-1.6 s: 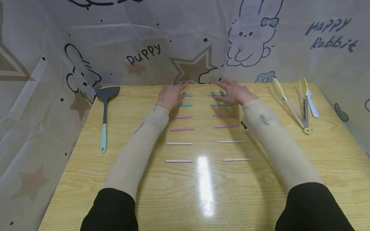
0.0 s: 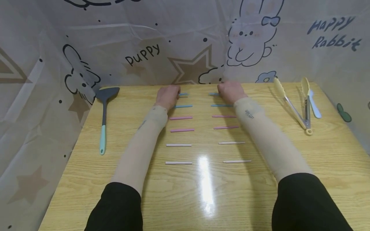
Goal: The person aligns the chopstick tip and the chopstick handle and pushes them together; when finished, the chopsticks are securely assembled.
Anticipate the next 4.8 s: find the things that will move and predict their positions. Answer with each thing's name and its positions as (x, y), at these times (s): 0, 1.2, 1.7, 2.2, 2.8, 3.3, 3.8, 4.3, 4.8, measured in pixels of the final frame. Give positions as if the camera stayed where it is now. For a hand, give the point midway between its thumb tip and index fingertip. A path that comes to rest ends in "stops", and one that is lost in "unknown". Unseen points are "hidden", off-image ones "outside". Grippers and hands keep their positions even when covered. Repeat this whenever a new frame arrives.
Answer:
blue chopstick handle: (179, 94) (182, 97) (185, 103) (189, 106) stops
blue chopstick tip: (219, 94) (226, 96) (220, 101) (214, 105) (212, 105) (210, 107) stops
left hand: (179, 96) (182, 98) (185, 105) (188, 107) (190, 109) stops
right hand: (220, 94) (226, 98) (222, 104) (217, 107) (216, 109) (217, 107) (217, 106) (220, 104) (220, 103)

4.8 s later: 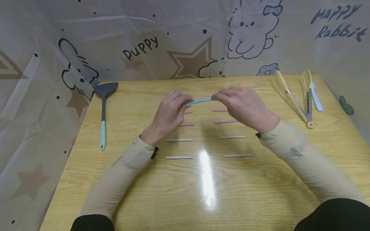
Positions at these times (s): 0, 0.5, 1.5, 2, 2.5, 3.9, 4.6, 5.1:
blue chopstick handle: (188, 103) (192, 106) (172, 106) (146, 125) (140, 132) (131, 137) (131, 134) (132, 132)
blue chopstick tip: (209, 100) (204, 102) (185, 97) (160, 104) (147, 108) (135, 115) stops
left hand: (191, 103) (195, 106) (172, 108) (155, 114) (143, 118) (134, 125) (143, 112) (180, 100)
right hand: (220, 97) (210, 102) (210, 96) (215, 98) (219, 98) (223, 99) (224, 99) (223, 94)

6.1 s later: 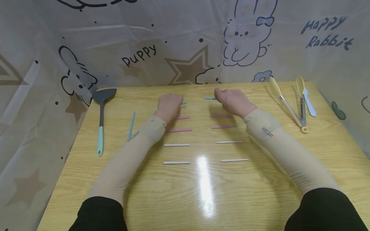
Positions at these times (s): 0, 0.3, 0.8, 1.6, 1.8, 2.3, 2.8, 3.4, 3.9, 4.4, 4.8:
blue chopstick handle: (181, 104) (175, 100) (174, 94) (180, 94) (181, 96) (183, 97) (182, 98) (183, 99) (185, 100) (186, 100) (184, 102)
blue chopstick tip: (214, 99) (214, 99) (215, 94) (208, 94) (207, 94) (203, 96) (201, 96) (203, 97) (203, 98) (204, 98) (199, 99)
left hand: (177, 105) (171, 102) (174, 95) (181, 96) (182, 97) (184, 99) (183, 99) (184, 99) (185, 100) (185, 101) (184, 105)
right hand: (219, 99) (217, 99) (217, 96) (210, 96) (208, 96) stops

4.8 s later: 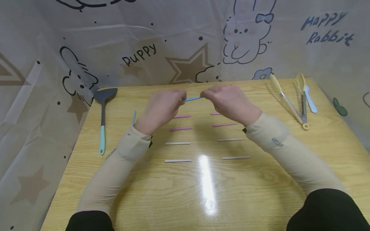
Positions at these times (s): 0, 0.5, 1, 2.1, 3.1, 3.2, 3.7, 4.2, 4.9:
blue chopstick handle: (184, 101) (186, 101) (154, 115) (140, 135) (137, 141) (136, 141) (137, 136) stops
blue chopstick tip: (199, 98) (197, 96) (170, 88) (144, 112) (140, 119) stops
pink chopstick tip: (217, 114) (217, 114) (217, 114) (217, 114) (219, 114) (219, 113) (218, 112) (215, 104) (213, 105)
left hand: (184, 103) (186, 103) (163, 102) (142, 125) (140, 129) (140, 129) (145, 121) (178, 113) (183, 117)
right hand: (206, 97) (201, 93) (206, 100) (217, 111) (217, 115) (217, 115) (218, 112) (214, 106) (213, 107)

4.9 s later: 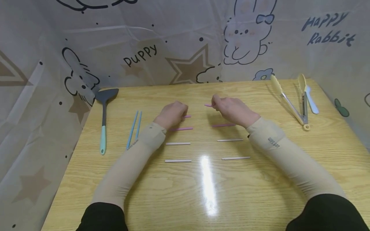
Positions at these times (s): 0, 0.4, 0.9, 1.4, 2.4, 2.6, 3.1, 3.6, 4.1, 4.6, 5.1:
pink chopstick handle: (184, 117) (183, 119) (180, 108) (180, 104) (183, 105) (183, 105) (185, 106) (186, 106) (187, 107) (189, 108) (189, 112)
pink chopstick tip: (213, 106) (211, 106) (213, 103) (207, 103) (200, 105) (200, 105) (201, 105) (201, 106) (201, 106) (202, 108) (199, 109)
left hand: (184, 118) (181, 118) (180, 108) (181, 105) (185, 106) (184, 106) (186, 107) (186, 108) (188, 108) (187, 109) (191, 112)
right hand: (213, 107) (212, 107) (213, 106) (207, 105) (203, 108) stops

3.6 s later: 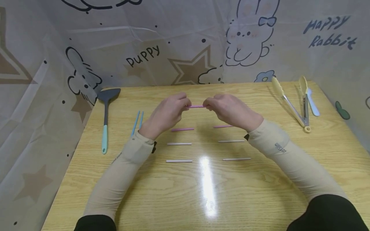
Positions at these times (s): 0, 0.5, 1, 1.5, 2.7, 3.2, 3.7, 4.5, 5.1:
pink chopstick handle: (188, 107) (189, 107) (191, 109) (190, 112) (165, 115) (152, 130) (148, 137) (145, 140) (145, 140)
pink chopstick tip: (203, 107) (204, 107) (204, 108) (201, 109) (175, 104) (160, 108) (153, 115) (148, 119) (148, 119)
left hand: (188, 108) (190, 108) (189, 109) (193, 112) (168, 114) (157, 117) (151, 124) (147, 127) (147, 128)
right hand: (205, 108) (206, 108) (206, 109) (205, 110) (213, 116) (218, 124) (219, 127) stops

